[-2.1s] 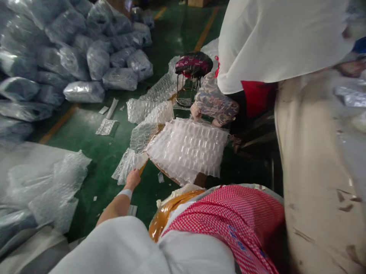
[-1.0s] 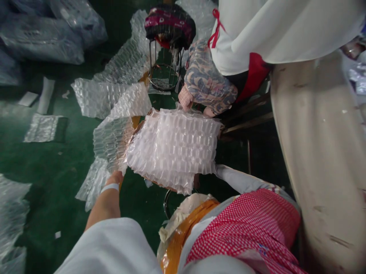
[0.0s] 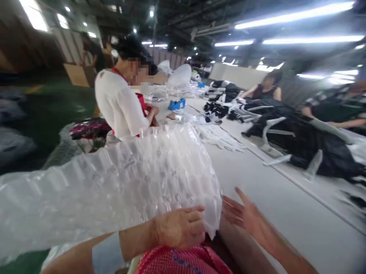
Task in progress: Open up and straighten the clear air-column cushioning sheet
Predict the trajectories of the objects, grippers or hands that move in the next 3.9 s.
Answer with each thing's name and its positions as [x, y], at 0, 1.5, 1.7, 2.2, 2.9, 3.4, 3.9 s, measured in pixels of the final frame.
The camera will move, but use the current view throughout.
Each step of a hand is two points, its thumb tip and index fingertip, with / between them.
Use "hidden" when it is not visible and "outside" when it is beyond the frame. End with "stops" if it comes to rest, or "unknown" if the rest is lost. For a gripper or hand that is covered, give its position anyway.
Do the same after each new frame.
clear air-column cushioning sheet: [123, 186] [288, 214] [301, 219] [344, 237] [346, 253] [337, 261] [304, 250]
left hand: [203, 238]/[195, 241] [299, 173]/[300, 172] [300, 175]/[293, 171] [288, 179]/[284, 176] [313, 190]/[296, 183] [324, 204]/[311, 198] [282, 191]/[277, 187]

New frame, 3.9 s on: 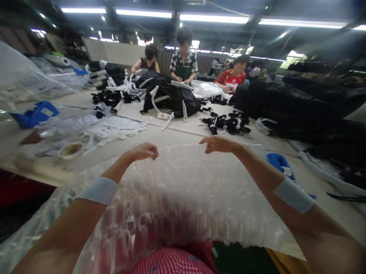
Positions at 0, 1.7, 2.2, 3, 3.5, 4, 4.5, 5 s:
clear air-column cushioning sheet: [172, 198] [144, 201] [159, 203] [153, 206] [151, 214] [155, 214] [140, 222] [128, 208]
left hand: [159, 158]/[158, 157] [130, 131]/[134, 136] [143, 141]/[139, 153] [109, 171]/[110, 171] [104, 184]/[108, 183] [110, 174]/[114, 177] [88, 165]/[92, 167] [94, 148]/[101, 152]
right hand: [206, 153]/[199, 147] [201, 137]/[200, 131] [175, 153]/[180, 155] [186, 155]/[194, 158] unknown

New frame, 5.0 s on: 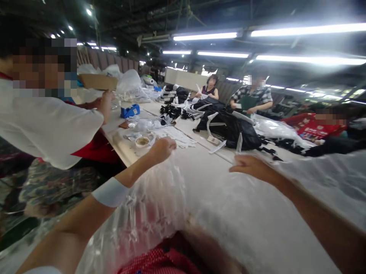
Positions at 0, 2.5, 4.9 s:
clear air-column cushioning sheet: [180, 209] [195, 213] [260, 260]
left hand: [170, 146]/[172, 151] [156, 163]/[160, 167] [182, 198]/[188, 204]
right hand: [220, 171]/[234, 168] [223, 174]/[217, 156] [232, 189]/[244, 195]

